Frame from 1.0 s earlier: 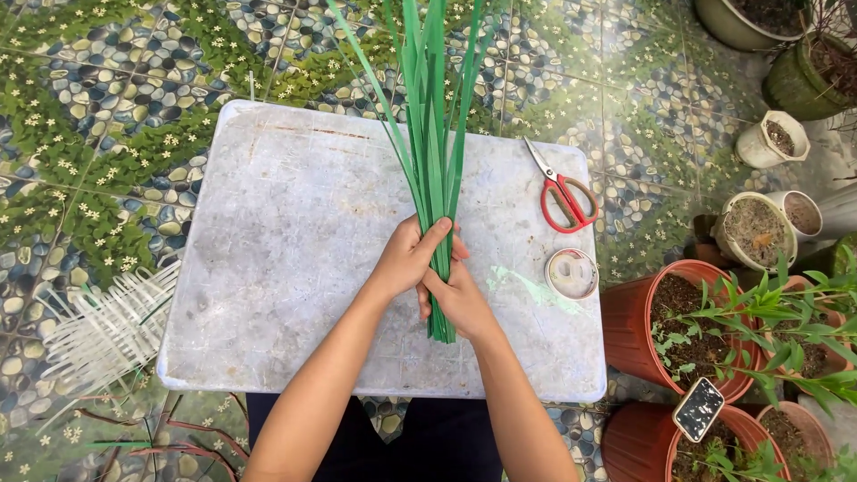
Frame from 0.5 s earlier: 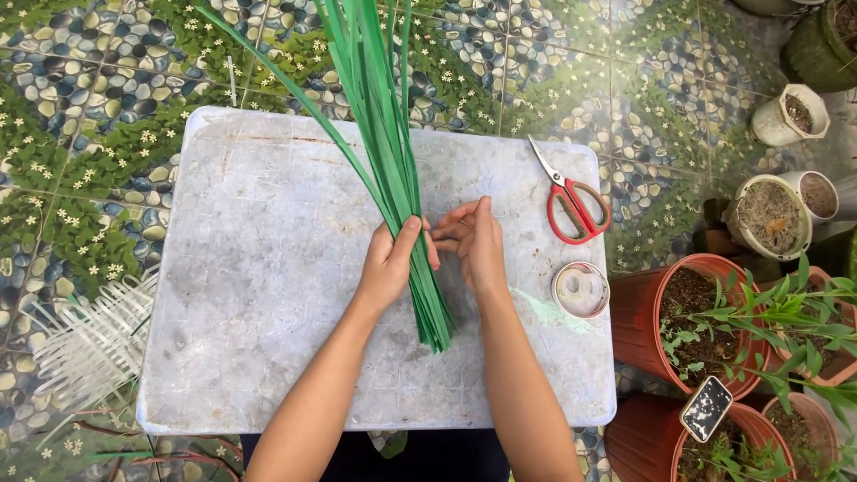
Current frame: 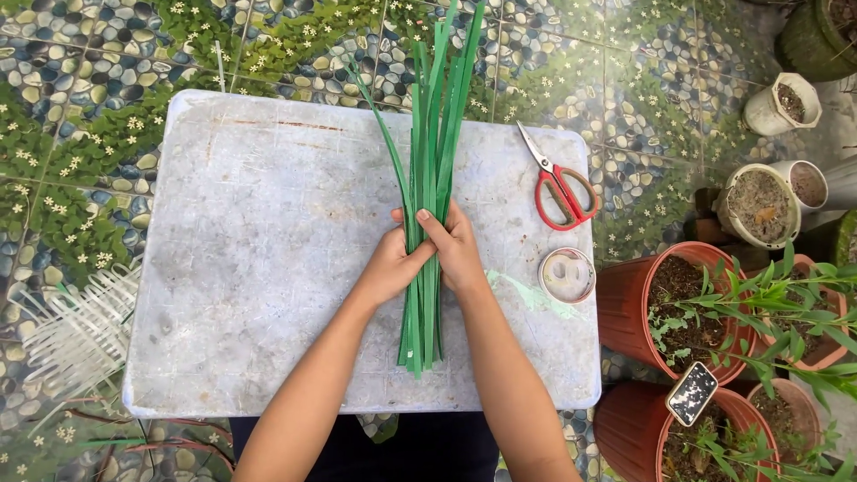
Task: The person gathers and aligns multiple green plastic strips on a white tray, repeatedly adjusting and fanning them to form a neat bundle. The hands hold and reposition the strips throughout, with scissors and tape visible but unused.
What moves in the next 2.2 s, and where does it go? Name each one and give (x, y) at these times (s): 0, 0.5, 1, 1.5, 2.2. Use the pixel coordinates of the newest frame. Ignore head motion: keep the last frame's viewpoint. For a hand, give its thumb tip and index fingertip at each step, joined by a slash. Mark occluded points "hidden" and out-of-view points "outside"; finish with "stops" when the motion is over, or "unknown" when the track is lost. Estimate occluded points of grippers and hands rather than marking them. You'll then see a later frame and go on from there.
left hand: (441, 233)/(447, 234) (428, 230)/(433, 243) (434, 237)/(428, 256) (435, 235)/(420, 261) (421, 228)/(422, 211)
right hand: (418, 213)/(413, 198) (430, 204)/(423, 196) (448, 205)/(449, 202) (435, 204)/(426, 205) (425, 209)/(434, 192)

